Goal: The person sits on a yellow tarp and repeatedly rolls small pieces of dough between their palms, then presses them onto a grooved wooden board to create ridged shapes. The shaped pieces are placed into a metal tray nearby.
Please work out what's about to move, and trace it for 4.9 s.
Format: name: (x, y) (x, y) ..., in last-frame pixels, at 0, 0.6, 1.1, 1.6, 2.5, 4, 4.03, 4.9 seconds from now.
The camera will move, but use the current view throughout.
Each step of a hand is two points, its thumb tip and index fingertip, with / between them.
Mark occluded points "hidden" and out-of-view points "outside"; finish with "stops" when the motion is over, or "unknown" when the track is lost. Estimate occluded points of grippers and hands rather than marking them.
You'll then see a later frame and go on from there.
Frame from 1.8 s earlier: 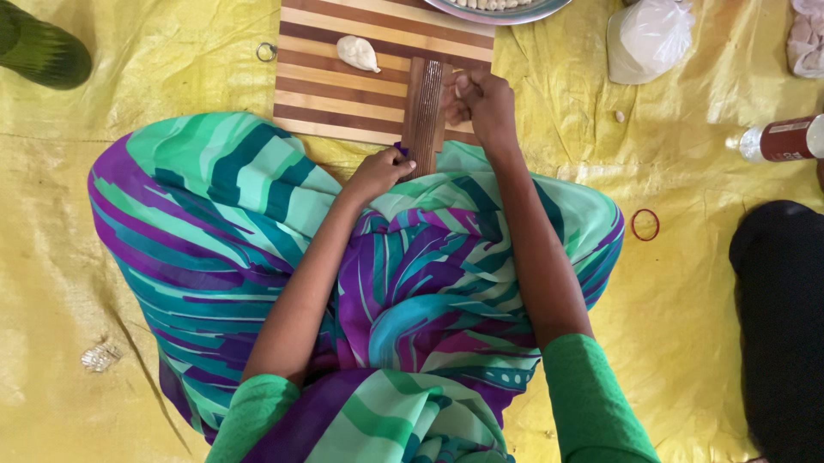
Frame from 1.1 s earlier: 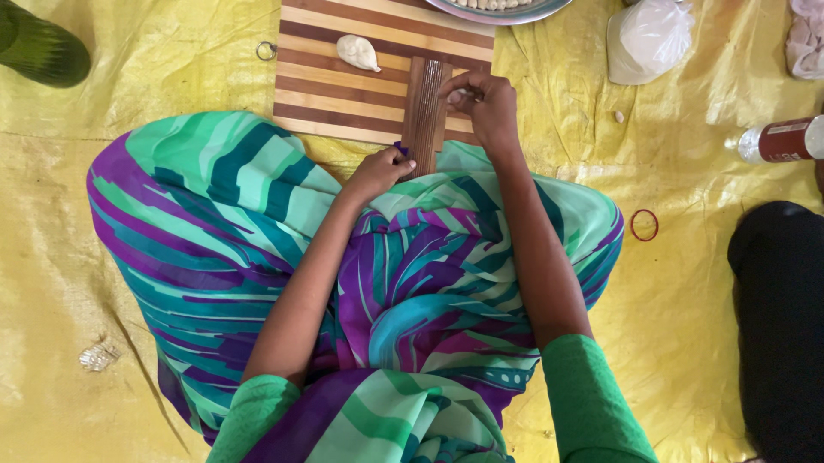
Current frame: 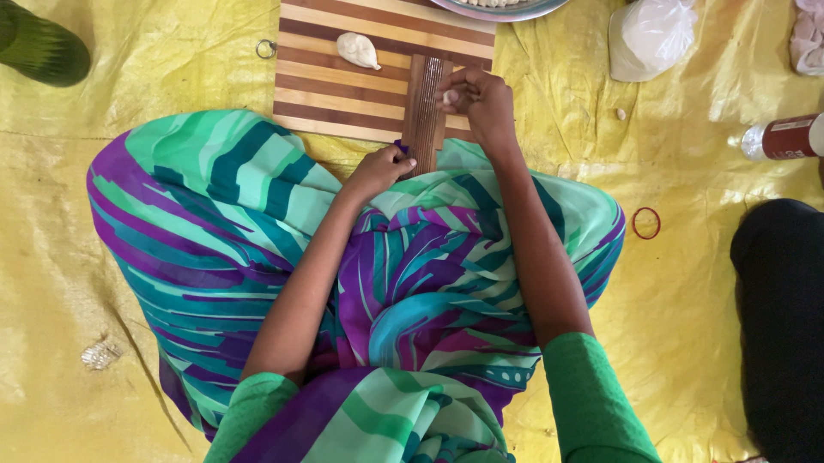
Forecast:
small dough piece: (449, 96) (450, 97) (447, 93) (455, 95) (452, 96) (424, 108) (424, 108) (427, 84)
right hand: (450, 93)/(445, 88) (446, 97)/(448, 85) (446, 95)/(448, 92) (451, 91)/(445, 89) (441, 103)/(449, 90) (421, 112)/(425, 100) (421, 113)/(424, 100) (450, 70)/(437, 61)

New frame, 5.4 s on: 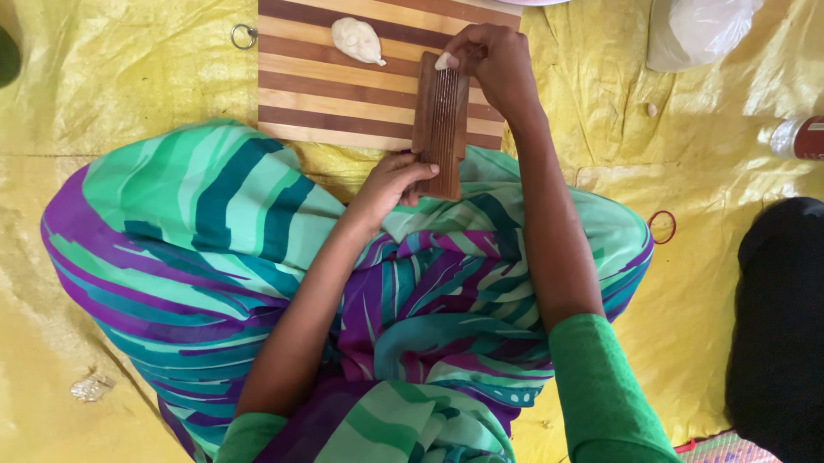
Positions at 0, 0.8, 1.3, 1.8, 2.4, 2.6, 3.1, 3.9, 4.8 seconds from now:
large lump of dough: (357, 40) (357, 40) (357, 40) (357, 40) (341, 30) (342, 36) (337, 44) (334, 39) (327, 48)
left hand: (433, 168)/(422, 184) (436, 187)/(423, 197) stops

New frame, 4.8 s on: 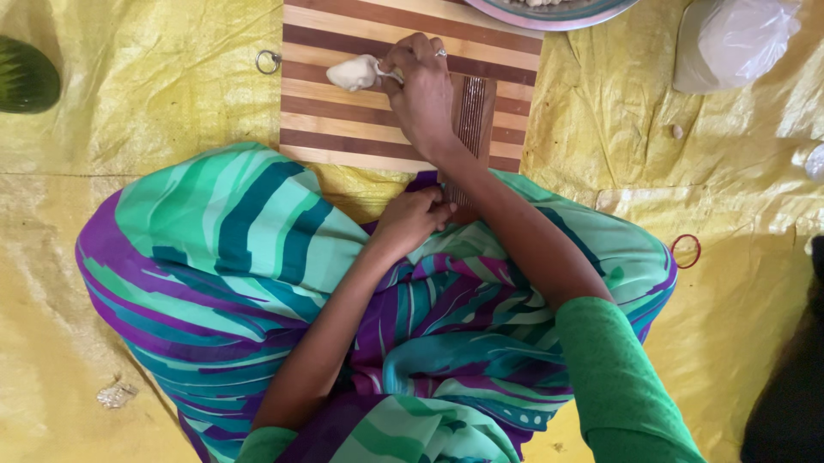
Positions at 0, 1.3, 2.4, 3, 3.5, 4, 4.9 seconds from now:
grooved wooden paddle: (472, 141) (493, 139) (488, 141) stops
large lump of dough: (354, 73) (390, 66) (427, 105) stops
left hand: (453, 207)/(443, 212) (452, 210)/(441, 212) (452, 197)/(448, 196) stops
right hand: (385, 79)/(386, 69) (420, 88)/(428, 75) (536, 169)/(528, 153) (517, 180)/(527, 170) (525, 165)/(521, 170) (520, 176)/(526, 165) (516, 166)/(526, 158)

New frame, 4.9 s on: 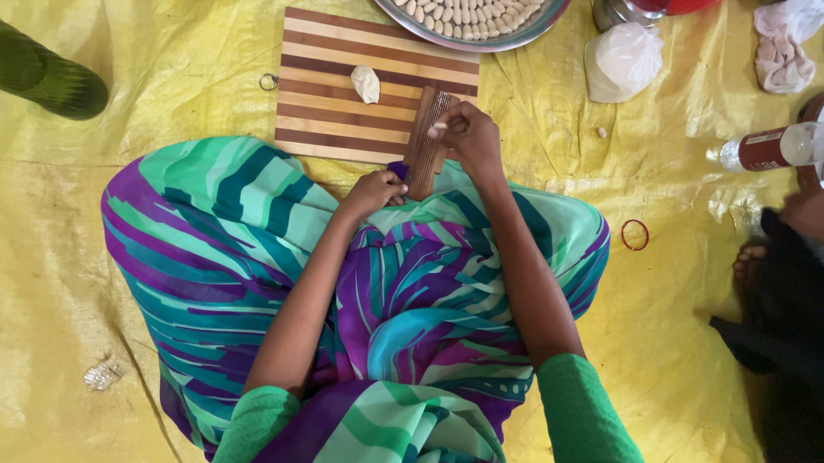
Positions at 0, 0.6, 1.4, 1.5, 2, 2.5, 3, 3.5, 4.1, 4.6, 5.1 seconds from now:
grooved wooden paddle: (426, 144) (426, 145) (428, 145) (428, 144) (426, 145) (427, 146) (426, 147) (425, 146) (425, 148) (424, 148) (425, 162)
left hand: (404, 188)/(402, 193) (406, 190)/(403, 193) (406, 189)/(403, 194) (406, 189)/(404, 193) (405, 189)/(402, 193) (404, 190)/(403, 194) (405, 190)/(403, 195) (404, 191)/(403, 194) (404, 193)/(402, 197) (411, 187)/(404, 198) (416, 198)/(408, 215)

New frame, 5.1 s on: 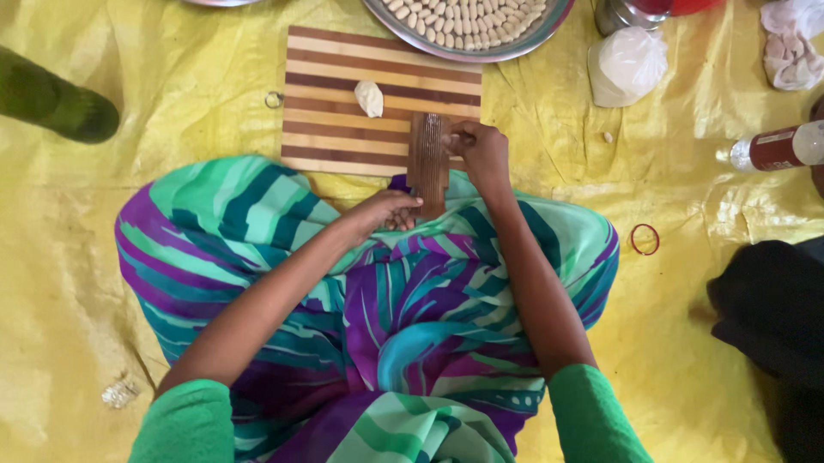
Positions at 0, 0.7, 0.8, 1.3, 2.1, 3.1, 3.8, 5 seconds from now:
grooved wooden paddle: (427, 165) (412, 124) (410, 120) (411, 124) (408, 126) (409, 131) stops
small dough piece: (451, 139) (420, 114) (420, 115) (420, 129) (416, 138) (417, 127) (415, 118) hidden
left hand: (419, 201)/(412, 218) (413, 180)/(410, 198) (412, 179)/(413, 194) (412, 184)/(410, 202) (409, 185)/(412, 201) (409, 190)/(411, 206) stops
right hand: (446, 140)/(449, 136) (428, 113)/(421, 104) (427, 114)/(423, 107) (423, 124)/(422, 121) (415, 142)/(431, 131) (428, 113)/(430, 107) (426, 115)/(416, 108) (461, 77)/(465, 74)

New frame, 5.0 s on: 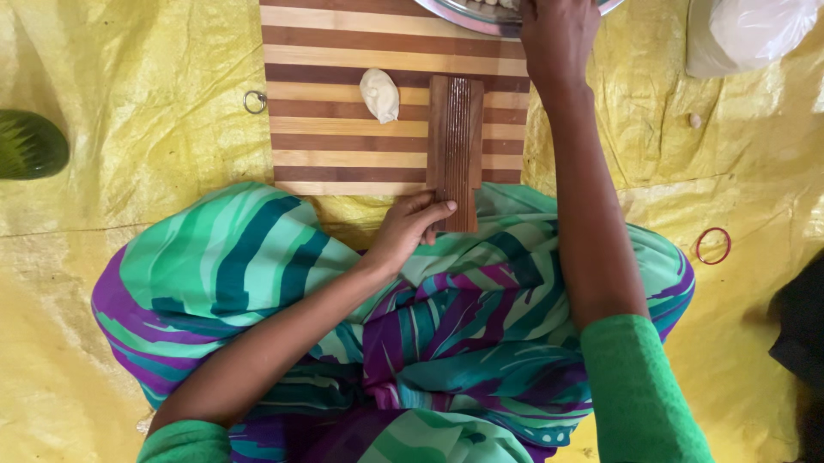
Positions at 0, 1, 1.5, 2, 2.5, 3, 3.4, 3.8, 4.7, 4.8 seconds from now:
large lump of dough: (380, 95) (380, 95) (380, 95) (381, 77) (350, 116) (363, 109) (357, 111) (377, 95) (376, 81) (375, 78)
left hand: (451, 204)/(449, 219) (450, 204)/(450, 218) (455, 207)/(448, 221) (415, 165)/(394, 160) (373, 104)/(372, 80) (394, 129)/(371, 69) (359, 100)/(362, 88) (392, 119)/(358, 66) (404, 172)/(393, 129) (401, 170)/(393, 127)
right hand: outside (546, 22)/(535, 0) (407, 79)/(420, 70) (401, 85)/(401, 59) (378, 109)/(367, 84) (395, 86)/(374, 68) (383, 91)/(383, 87) (378, 88)/(381, 61) (388, 26)/(383, 21) (392, 20)/(382, 13)

